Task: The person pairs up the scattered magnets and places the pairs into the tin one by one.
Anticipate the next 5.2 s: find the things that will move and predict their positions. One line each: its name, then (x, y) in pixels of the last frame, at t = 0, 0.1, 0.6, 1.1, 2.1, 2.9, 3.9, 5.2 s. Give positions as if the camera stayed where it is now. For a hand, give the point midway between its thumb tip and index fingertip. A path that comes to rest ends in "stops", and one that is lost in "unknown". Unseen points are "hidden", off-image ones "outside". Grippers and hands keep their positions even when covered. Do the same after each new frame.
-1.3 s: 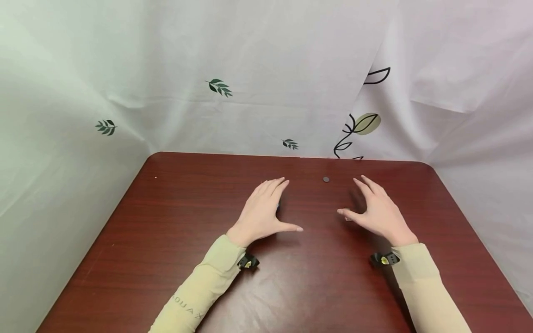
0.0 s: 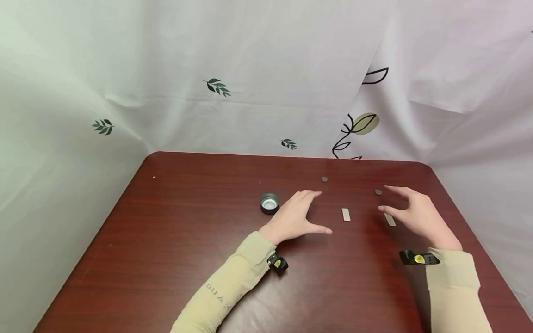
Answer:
silver rectangular magnet: (391, 220) (391, 220) (391, 220) (391, 220) (389, 219) (370, 218) (350, 219) (343, 217)
silver rectangular magnet: (346, 215) (346, 215) (346, 215) (346, 215) (347, 216) (345, 218) (335, 218) (336, 217)
left hand: (324, 213) (326, 213) (333, 218) (343, 218) (348, 217) (344, 219) (334, 218) (333, 217)
right hand: (383, 198) (385, 200) (386, 205) (386, 215) (389, 220) (370, 219) (348, 220) (339, 218)

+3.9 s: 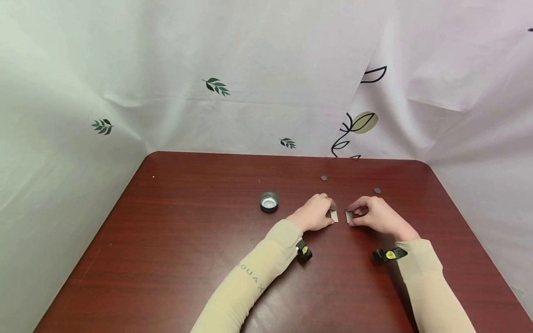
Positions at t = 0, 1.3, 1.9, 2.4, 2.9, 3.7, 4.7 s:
silver rectangular magnet: (349, 217) (341, 216) (341, 215) (340, 215) (338, 215) stops
left hand: (333, 217) (332, 215) (323, 204) (316, 194) (295, 182) (269, 183) (267, 202)
right hand: (348, 218) (338, 217) (332, 217) stops

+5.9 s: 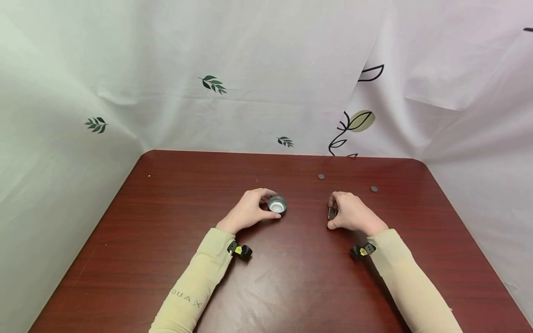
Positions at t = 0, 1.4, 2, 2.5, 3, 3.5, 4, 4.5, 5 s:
small round metal tin: (277, 206) (291, 216) stops
silver rectangular magnet: (331, 213) (331, 211) (328, 209) (326, 206) (319, 207) (312, 209) (306, 207) (301, 205) (296, 208)
silver rectangular magnet: (330, 213) (330, 211) (326, 209) (324, 206) (317, 207) (310, 209) (305, 207) (300, 205) (295, 208)
left hand: (275, 207) (290, 219) stops
right hand: (329, 217) (327, 215) (324, 211) (321, 209) (314, 210) (308, 211) (303, 209) (298, 208) (291, 212)

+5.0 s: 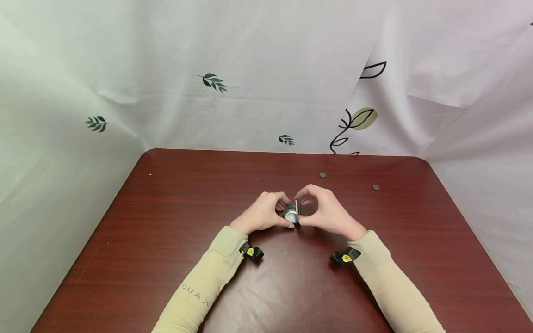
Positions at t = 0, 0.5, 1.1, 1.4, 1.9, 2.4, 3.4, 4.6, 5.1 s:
right hand: (292, 211) (292, 213) (290, 215) (290, 216) (292, 213) (292, 214) (297, 206) (311, 201) (321, 198)

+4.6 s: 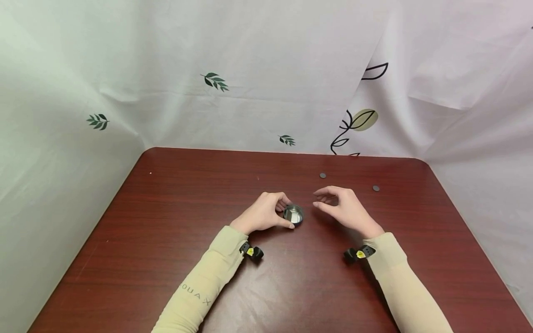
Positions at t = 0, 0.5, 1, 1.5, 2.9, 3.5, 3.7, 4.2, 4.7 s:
left hand: (290, 218) (290, 219) (290, 219) (290, 219) (295, 210) (303, 197) (307, 191) (316, 177) (326, 167)
right hand: (312, 201) (321, 199) (337, 196) (349, 195) (377, 194) (380, 192) (380, 190) stops

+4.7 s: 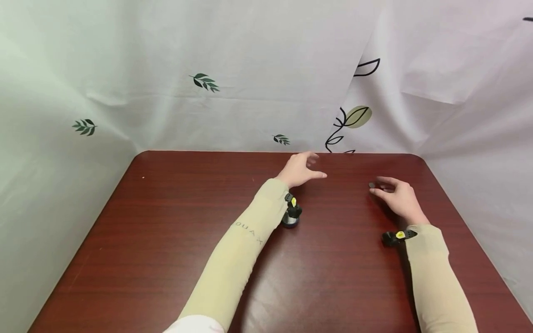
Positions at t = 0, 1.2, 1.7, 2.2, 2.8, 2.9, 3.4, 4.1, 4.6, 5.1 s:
dark round magnet: (371, 185) (371, 186) (369, 191) (363, 195) (353, 201) (349, 203) (337, 208) (336, 208) stops
dark round magnet: hidden (324, 185) (329, 195) (330, 201) (330, 207) stops
left hand: (321, 166) (326, 186) (329, 196) (330, 203) (330, 209) (330, 210) (330, 210) (330, 206) (324, 186) (311, 179)
right hand: (374, 184) (369, 185) (367, 192) (360, 198) (350, 203) (348, 204) (336, 207) stops

